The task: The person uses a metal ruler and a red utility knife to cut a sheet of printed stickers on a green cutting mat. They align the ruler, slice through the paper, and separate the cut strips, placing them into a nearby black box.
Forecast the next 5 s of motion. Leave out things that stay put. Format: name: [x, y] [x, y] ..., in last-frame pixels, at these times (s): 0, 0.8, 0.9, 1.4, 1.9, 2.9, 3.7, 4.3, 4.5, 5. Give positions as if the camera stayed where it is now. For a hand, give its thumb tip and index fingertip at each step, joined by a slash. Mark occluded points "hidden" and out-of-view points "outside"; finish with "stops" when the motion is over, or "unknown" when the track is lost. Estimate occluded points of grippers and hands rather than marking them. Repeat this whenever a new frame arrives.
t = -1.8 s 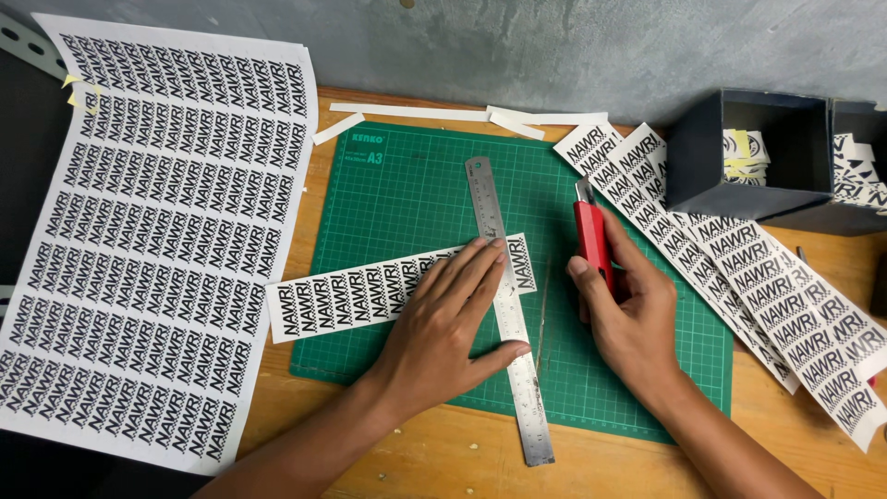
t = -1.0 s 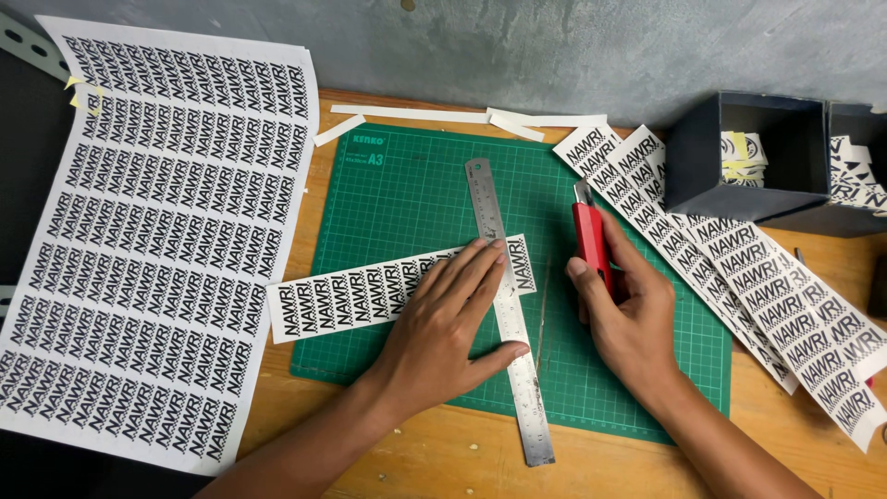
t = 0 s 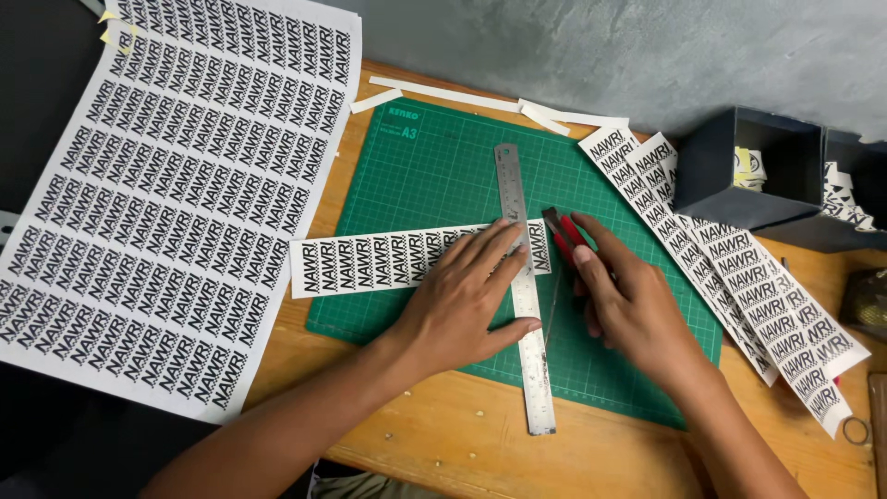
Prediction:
red utility knife: [567, 238] [538, 246] [536, 247] [531, 253] [532, 312] [510, 260] [653, 269] stops
right hand: [579, 250]/[567, 217] [544, 273]/[545, 221] [542, 272]/[542, 222] [543, 280]/[540, 226] [548, 344]/[549, 282] [537, 291]/[537, 235] [551, 273]/[543, 209] [546, 263]/[524, 202] [544, 263]/[524, 203] [541, 283]/[525, 209]

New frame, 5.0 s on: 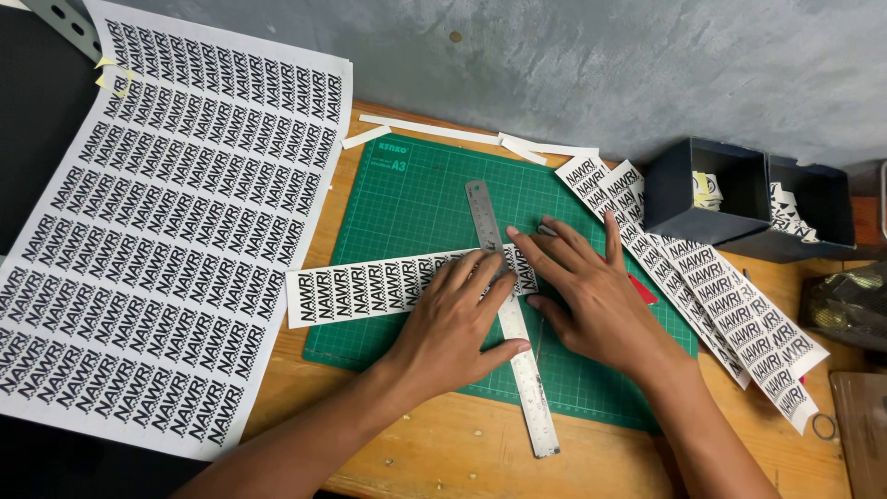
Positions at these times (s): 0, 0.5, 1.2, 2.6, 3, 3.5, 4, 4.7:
single NAWRI sticker: [525, 272] [525, 272] [531, 267] [561, 245] [526, 243] [523, 267] [515, 268] [536, 277]
left hand: [523, 342]/[513, 278] [523, 343]/[511, 279] [531, 342]/[516, 278] [527, 345]/[515, 272] [521, 306]/[516, 248] [493, 269]/[505, 257] [486, 268]/[491, 238] [512, 286]/[513, 257]
right hand: [529, 303]/[510, 235] [530, 309]/[507, 238] [545, 293]/[526, 232] [581, 237]/[577, 234] [525, 280]/[519, 258] [563, 259]/[568, 231] [525, 284]/[527, 259] [549, 288]/[562, 263]

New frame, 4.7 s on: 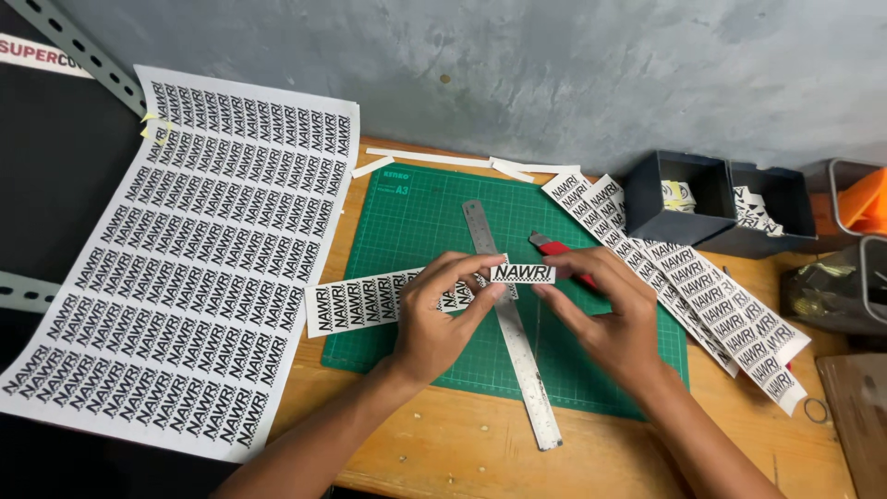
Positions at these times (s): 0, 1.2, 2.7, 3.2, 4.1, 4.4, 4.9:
red utility knife: [568, 258] [568, 258] [604, 264] [563, 252] [557, 259] stops
strip of printed stickers: [399, 298] [399, 298] [424, 298] stops
single NAWRI sticker: [523, 273] [792, 218] hidden hidden hidden hidden hidden
left hand: [503, 283]/[501, 256] [751, 245]/[767, 193] [520, 332]/[503, 259] [521, 325]/[504, 254] [524, 322]/[505, 254] [523, 326]/[507, 259] [522, 326]/[505, 269]
right hand: [535, 283]/[544, 259] [791, 242]/[811, 226] [611, 292]/[613, 248] [565, 275]/[566, 225] [560, 278]/[561, 233] stops

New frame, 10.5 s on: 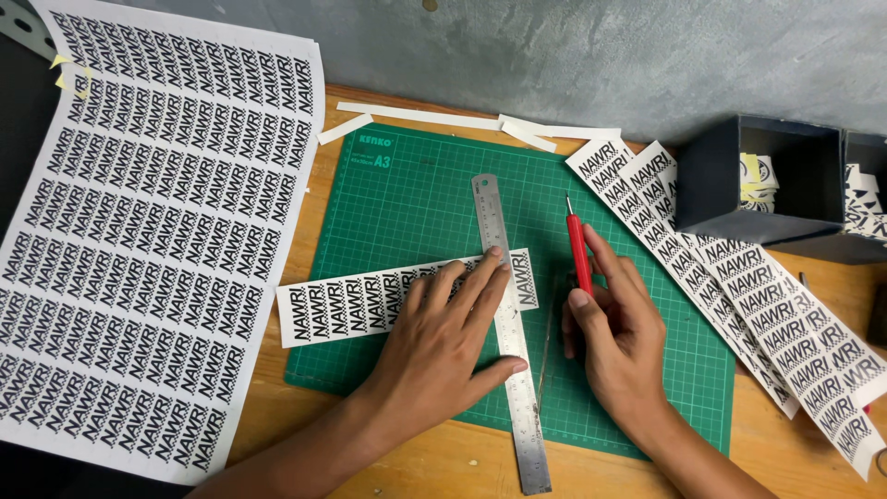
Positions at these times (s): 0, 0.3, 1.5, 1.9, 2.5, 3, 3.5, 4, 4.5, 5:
red utility knife: [578, 251] [579, 251] [569, 258] [559, 258] [545, 271] [531, 285] [532, 285] [536, 281] [529, 284] [529, 296]
left hand: [526, 362]/[507, 272] [526, 362]/[506, 281] [533, 370]/[508, 286] [531, 369]/[507, 287] [521, 375]/[503, 290] stops
right hand: [579, 290]/[586, 230] [577, 291]/[586, 229] [535, 316]/[585, 226] [526, 321]/[579, 223] [539, 308]/[547, 246] [533, 325]/[537, 259] [530, 323]/[537, 260] [537, 319]/[542, 256] [533, 325]/[531, 260] [547, 346]/[524, 264]

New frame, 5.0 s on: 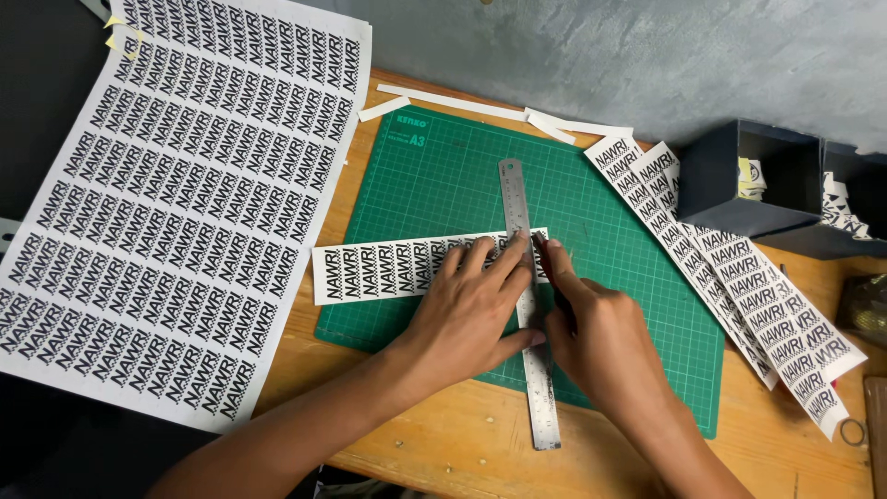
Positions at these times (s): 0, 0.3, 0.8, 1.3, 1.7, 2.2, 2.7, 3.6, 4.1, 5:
red utility knife: [550, 270] [549, 285] [553, 317] [616, 229] [618, 238] stops
single NAWRI sticker: hidden hidden [589, 289] [589, 289] [580, 284] [567, 279] [567, 275] [569, 277] [570, 276] [619, 264]
left hand: [541, 336]/[526, 269] [541, 334]/[526, 269] [542, 335]/[525, 266] [554, 349]/[561, 271] [569, 354]/[567, 278] [569, 336]/[546, 271] [568, 338]/[554, 260] [563, 338]/[550, 263] [569, 338]/[551, 263] [605, 359]/[620, 271]
right hand: [564, 317]/[547, 241] [559, 335]/[552, 259] [570, 375]/[557, 293] [621, 265]/[628, 224] [591, 291]/[594, 261] [569, 294]/[572, 267] [570, 287]/[577, 262] [597, 304]/[606, 271] [593, 304]/[599, 279] [658, 280]/[663, 272]

